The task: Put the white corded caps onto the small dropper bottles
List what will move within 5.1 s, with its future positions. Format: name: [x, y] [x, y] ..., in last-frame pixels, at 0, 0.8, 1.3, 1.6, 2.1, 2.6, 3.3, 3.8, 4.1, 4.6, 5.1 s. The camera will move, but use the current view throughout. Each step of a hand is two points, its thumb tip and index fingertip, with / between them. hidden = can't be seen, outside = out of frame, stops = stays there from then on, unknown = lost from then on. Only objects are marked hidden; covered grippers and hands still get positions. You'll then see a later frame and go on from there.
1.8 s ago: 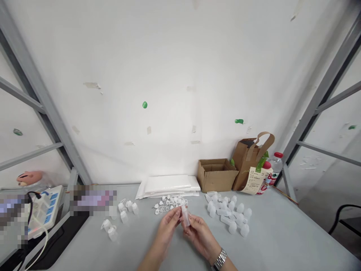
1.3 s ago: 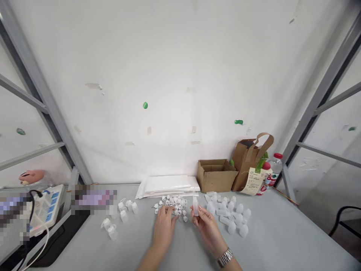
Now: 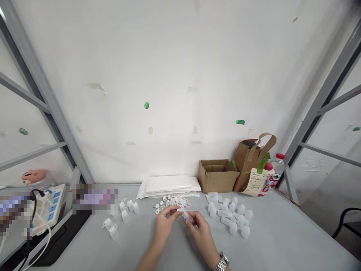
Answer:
left hand: [181, 210]/[179, 208] [177, 208]/[177, 206] [178, 208]/[179, 206] [179, 208]/[179, 208] [179, 210]/[179, 209] [179, 208]/[178, 208] [183, 213]/[182, 212] [182, 214]/[184, 218] [173, 205]/[176, 203] [170, 203]/[172, 202] [171, 204]/[172, 205]
right hand: [184, 220]/[186, 216] [182, 223]/[182, 219] [189, 213]/[181, 225] [187, 213]/[182, 227] [189, 212]/[183, 230] [187, 213]/[182, 229] [190, 213]/[184, 226] [190, 213]/[189, 224] [191, 213]/[190, 217] [185, 218]/[186, 223] [184, 220]/[185, 226]

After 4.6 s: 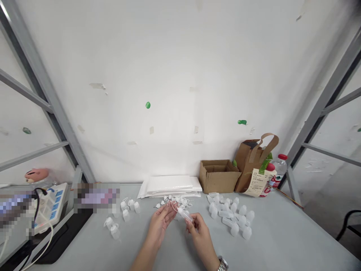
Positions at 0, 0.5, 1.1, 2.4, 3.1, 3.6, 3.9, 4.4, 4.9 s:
small translucent dropper bottle: [186, 216] [184, 219] [184, 219] [184, 215] [145, 206] stops
white corded cap: [180, 211] [178, 213] [178, 214] [181, 211] [145, 202] stops
small translucent dropper bottle: hidden hidden hidden hidden [197, 227] [197, 227] [197, 227] [189, 210] [185, 212]
left hand: [171, 203]/[173, 202] [172, 204]/[173, 205] [174, 206]/[176, 206] [175, 205]/[173, 196] [174, 228]/[174, 218] [157, 208]/[157, 204] [174, 212]/[174, 209] [170, 211]/[172, 213] [168, 202]/[168, 208]
right hand: [186, 218]/[187, 223] [185, 220]/[186, 227] [185, 221]/[187, 228] [185, 218]/[184, 213] [145, 208]/[145, 211] [188, 215]/[184, 211] [205, 229]/[201, 228] [187, 208]/[186, 207] [184, 212]/[182, 211]

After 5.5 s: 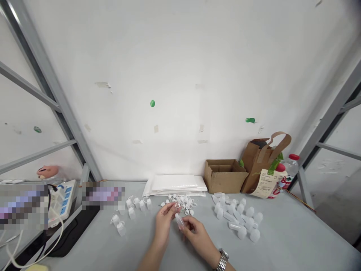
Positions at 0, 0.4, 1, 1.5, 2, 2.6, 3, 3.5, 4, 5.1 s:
small translucent dropper bottle: [179, 221] [184, 216] stops
white corded cap: [175, 206] [182, 208] [182, 208] [182, 208] [181, 209] [183, 209] stops
left hand: [177, 204]/[175, 203] [180, 204]/[181, 204] [182, 207]/[185, 206] [182, 210]/[186, 206] [180, 211]/[183, 204] [181, 208]/[185, 207] [182, 209]/[186, 206] [182, 209]/[188, 205] [183, 211]/[188, 208] [180, 212]/[186, 205]
right hand: [179, 225]/[178, 225] [183, 219]/[183, 219] [185, 218]/[183, 214] [185, 218]/[184, 216] [183, 218]/[183, 219] [183, 217]/[182, 217] [183, 217]/[184, 217] [184, 217]/[186, 219] [188, 217]/[186, 219] [183, 218]/[187, 221]

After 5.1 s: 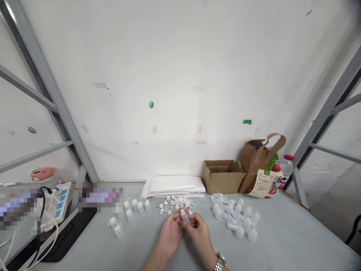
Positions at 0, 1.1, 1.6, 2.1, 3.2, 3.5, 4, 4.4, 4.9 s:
small translucent dropper bottle: [185, 218] [183, 220] [175, 214] [182, 217] [190, 223] [186, 221] stops
white corded cap: [182, 212] [185, 212] [191, 218] [194, 208] [195, 217] [194, 217] stops
right hand: [182, 220]/[186, 222] [186, 214]/[182, 225] [189, 217]/[191, 219] [194, 207]/[191, 205] [194, 217]/[194, 219] [191, 215]/[196, 223] [192, 218]/[193, 221] [191, 215]/[192, 218] [191, 216]/[190, 216]

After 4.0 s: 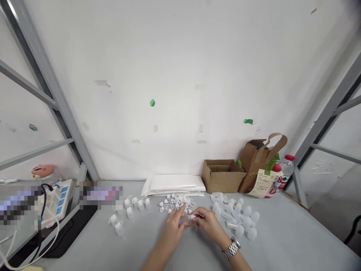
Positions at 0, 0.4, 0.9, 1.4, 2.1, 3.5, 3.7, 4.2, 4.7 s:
left hand: [184, 222]/[188, 205] [183, 220]/[188, 203] [184, 221]/[187, 203] [184, 221]/[187, 203] [184, 219]/[190, 210] stops
right hand: [192, 216]/[193, 219] [191, 214]/[192, 216] [191, 215]/[190, 214] [192, 214]/[191, 218] [193, 205]/[197, 221] [198, 203]/[197, 212] [198, 203]/[197, 212] [196, 205]/[199, 216] [195, 208]/[197, 218]

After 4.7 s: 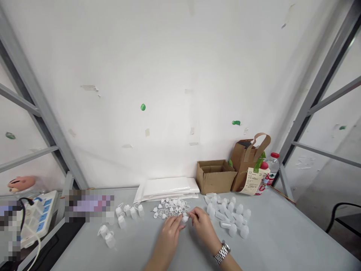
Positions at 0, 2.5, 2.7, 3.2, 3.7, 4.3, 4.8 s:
small translucent dropper bottle: [183, 222] [126, 230] stops
white corded cap: [186, 218] [125, 225] stops
small translucent dropper bottle: [212, 214] [212, 214] [212, 214] [212, 215] [185, 221] [176, 220] [179, 219]
white corded cap: hidden hidden hidden hidden [164, 214] [171, 213] [176, 214]
right hand: [189, 211]/[191, 222] [170, 207]/[169, 207] [205, 207]/[207, 203] [212, 214]/[213, 216] [185, 225]/[184, 225] [172, 224]/[173, 225] [175, 220]/[177, 221]

